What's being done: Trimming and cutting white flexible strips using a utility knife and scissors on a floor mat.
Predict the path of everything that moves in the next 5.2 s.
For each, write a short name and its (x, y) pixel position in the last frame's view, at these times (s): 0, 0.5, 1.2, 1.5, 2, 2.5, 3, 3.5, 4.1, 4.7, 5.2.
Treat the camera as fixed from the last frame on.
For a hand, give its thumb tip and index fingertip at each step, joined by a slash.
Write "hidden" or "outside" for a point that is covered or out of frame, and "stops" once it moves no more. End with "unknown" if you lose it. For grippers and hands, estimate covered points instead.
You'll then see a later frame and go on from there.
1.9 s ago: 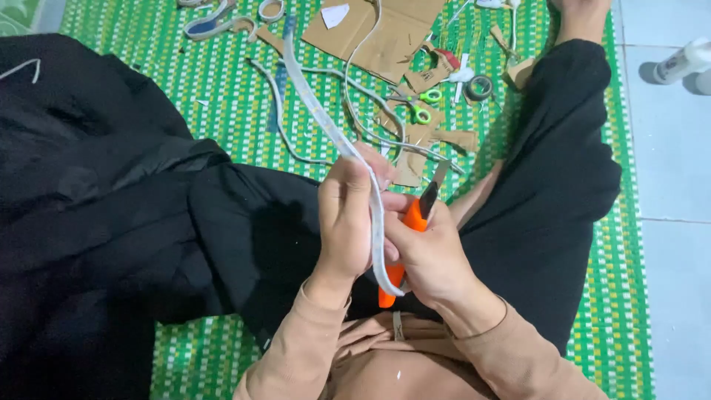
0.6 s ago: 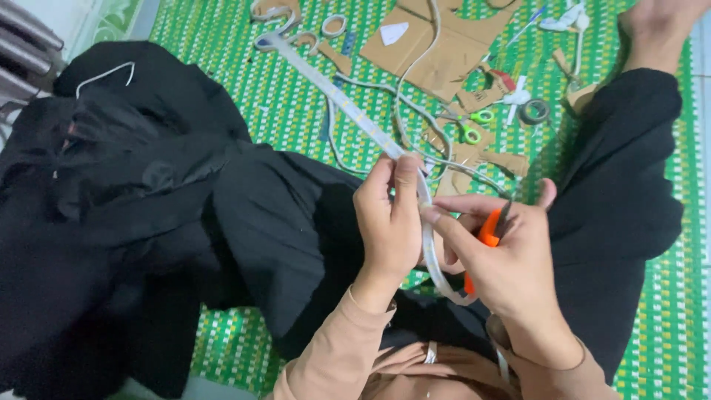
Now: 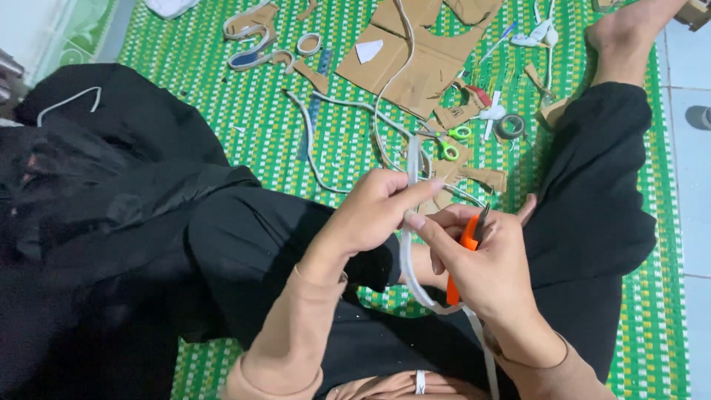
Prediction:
white flexible LED strip: (407, 236) (399, 153) (359, 62) (381, 52) (393, 69) (393, 86) (392, 85) (397, 92) stops
orange utility knife: (468, 247) (487, 207) (484, 140) (447, 108) (442, 107) (444, 121) (448, 133) (451, 137) (444, 137) (445, 132) (445, 140)
left hand: (433, 187)/(415, 218) (345, 39)/(382, 87) (358, 23)/(363, 60) (384, 25)/(387, 61) (393, 41)/(400, 68) (398, 54)/(401, 84) (399, 54)/(404, 79) (402, 59)/(406, 86) (404, 58)/(405, 83) (402, 62)/(407, 85) (408, 64)/(439, 69)
right hand: (417, 224)/(422, 243) (434, 208)/(433, 221) (467, 143)/(463, 130) (430, 106)/(438, 134) (426, 110)/(440, 135) (430, 125)/(447, 150) (435, 141)/(446, 154) (431, 145)/(449, 161) (425, 143)/(443, 164) (428, 137)/(442, 154) (431, 142)/(435, 161)

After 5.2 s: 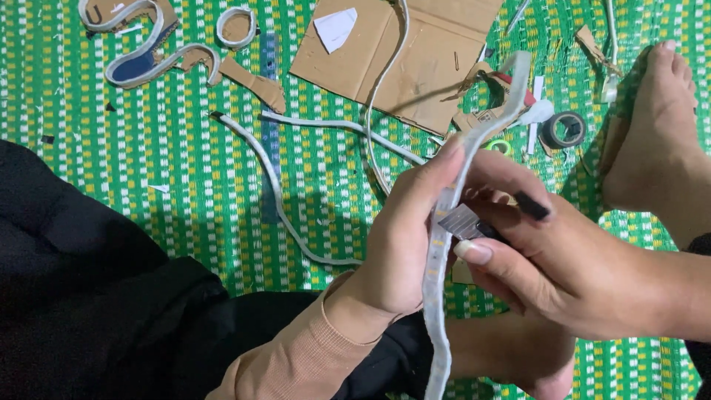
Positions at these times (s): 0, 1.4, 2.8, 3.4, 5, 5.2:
white flexible LED strip: (440, 236) (436, 221) (459, 210) (439, 203) (418, 162) (415, 159)
orange utility knife: (500, 239) (480, 250) (496, 278) (505, 248) (472, 194) (468, 191)
left hand: (453, 144)/(536, 198) (447, 147)/(504, 207) (480, 162)/(540, 231) (434, 145)/(503, 180) (452, 144)/(466, 145) (449, 142)/(464, 146)
right hand: (479, 251)/(480, 268) (471, 243)/(507, 284) (480, 243)/(465, 262) (475, 231)/(484, 269) (642, 142)/(660, 86) (644, 142)/(661, 92)

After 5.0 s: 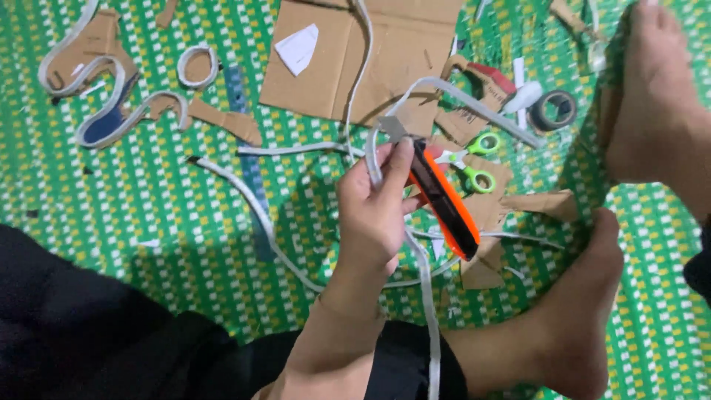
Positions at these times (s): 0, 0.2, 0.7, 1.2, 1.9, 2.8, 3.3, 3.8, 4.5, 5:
white flexible LED strip: (374, 172) (371, 170) (369, 167) (355, 177) (360, 168) (351, 168) (359, 172) (384, 112) (336, 121) (333, 127)
orange utility knife: (435, 194) (431, 192) (442, 194) (438, 207) (426, 192) (435, 172) (433, 172) (459, 89) (452, 219) (464, 234)
left hand: (403, 148)/(422, 144) (401, 147)/(420, 145) (397, 143)/(422, 145) (375, 160)/(406, 170) (355, 159)/(398, 140) (357, 167)/(392, 193) (364, 174)/(387, 194) (462, 256)/(484, 240) (354, 163)/(380, 181) (343, 162)/(345, 180)
right hand: (615, 99)/(623, 35) (617, 99)/(625, 42) (635, 92)/(651, 32) (587, 101)/(576, 90) (436, 254)/(436, 259) (445, 235)/(455, 245) (453, 247)/(445, 238) (457, 141)/(446, 147) (477, 247)/(468, 260) (503, 302)/(472, 229)

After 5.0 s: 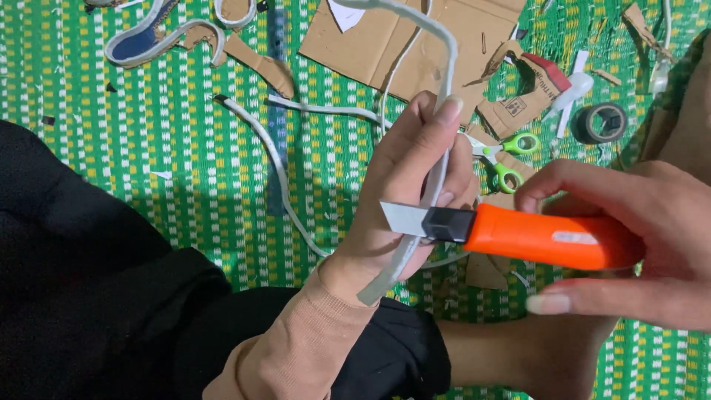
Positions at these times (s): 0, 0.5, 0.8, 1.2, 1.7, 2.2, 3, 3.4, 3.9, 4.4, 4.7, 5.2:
white flexible LED strip: (449, 72) (448, 88) (453, 101) (439, 106) (439, 116) (431, 128) (436, 129) (436, 130) (438, 132) (431, 131) stops
orange utility knife: (522, 233) (509, 235) (518, 236) (498, 240) (474, 251) (464, 248) (470, 243) (464, 248) (459, 244) (470, 228) (470, 239) (468, 242)
left hand: (450, 119)/(439, 142) (441, 124)/(426, 141) (445, 141)/(425, 150) (418, 98)/(424, 179) (394, 101)/(423, 138) (370, 109)/(400, 158) (368, 103)/(409, 165) (373, 110)/(420, 143) (378, 113)/(414, 158) (377, 103)/(407, 159) (365, 105)/(404, 170) (362, 117)/(404, 167)
right hand: (547, 314)/(534, 230) (550, 235)/(516, 260) (544, 249)/(525, 263) (516, 264)/(507, 280) (487, 274)/(494, 294) (477, 271)/(487, 273) (480, 268)/(476, 266) (475, 273)/(478, 275) (476, 271)/(473, 265) (480, 250)/(480, 252) (480, 264)/(487, 273) (478, 266)/(482, 269)

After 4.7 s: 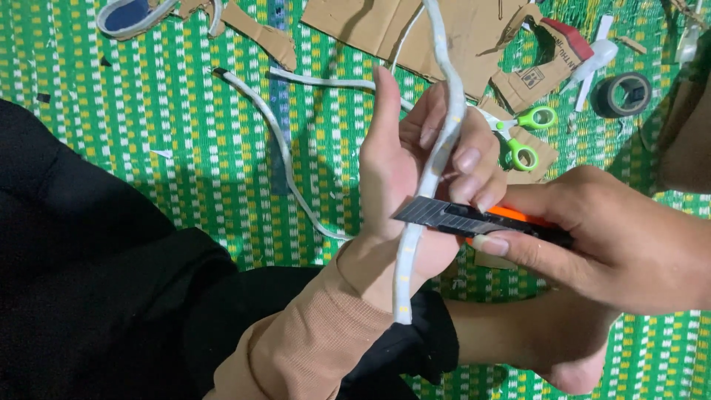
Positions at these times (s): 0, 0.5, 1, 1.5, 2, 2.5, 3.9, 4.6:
white flexible LED strip: (455, 102) (452, 106) (453, 106) (476, 104) (466, 80) (483, 36) (490, 60) (529, 56)
orange utility knife: (487, 223) (483, 225) (483, 228) (494, 255) (489, 202) (524, 159) (502, 204) (500, 213)
left hand: (373, 69)/(418, 148) (369, 84)/(417, 144) (381, 81)/(429, 139) (399, 78)/(465, 133) (454, 74)/(450, 146) (473, 106)/(502, 141) (471, 73)/(472, 157) (495, 87)/(466, 159)
right hand: (496, 251)/(503, 260) (493, 252)/(497, 255) (493, 260)/(504, 263) (502, 292)/(502, 276) (490, 266)/(486, 273) (511, 242)/(497, 235) (504, 229)/(500, 267) (508, 240)/(522, 270)

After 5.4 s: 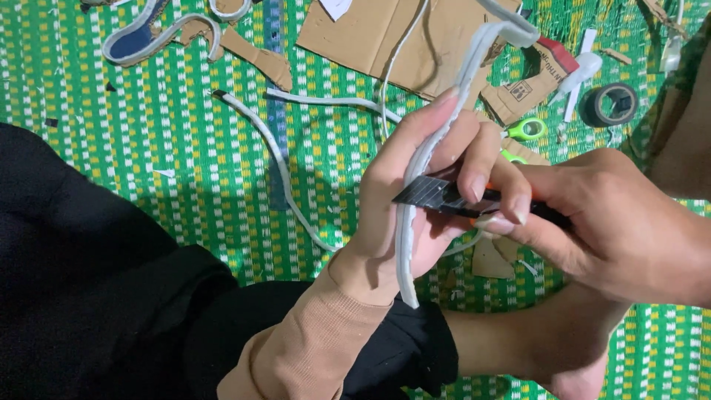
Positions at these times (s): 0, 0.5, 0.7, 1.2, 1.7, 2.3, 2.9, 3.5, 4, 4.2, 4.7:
white flexible LED strip: (464, 83) (460, 86) (468, 87) (487, 93) (483, 95) (465, 89) (433, 87) (418, 81) (457, 74) (462, 63) (477, 58)
orange utility knife: (483, 202) (485, 206) (486, 209) (485, 216) (484, 218) (481, 217) (481, 217) (507, 227) (518, 166) (511, 177) (496, 199)
left hand: (443, 97)/(440, 170) (444, 106)/(428, 170) (452, 105)/(432, 172) (461, 113)/(434, 175) (458, 114)/(433, 168) (449, 106)/(443, 156) (414, 94)/(437, 119) (410, 92)/(440, 146) (460, 126)/(490, 147) (430, 97)/(448, 156) (440, 100)/(442, 155)
right hand: (504, 234)/(508, 225) (495, 237)/(514, 229) (493, 239)/(513, 236) (493, 246)/(493, 245) (490, 241)/(504, 258) (490, 244)/(519, 256) (487, 244)/(493, 243) (484, 279)/(503, 268) (494, 229)/(510, 240) (506, 207)/(495, 236) (495, 227)/(525, 263)

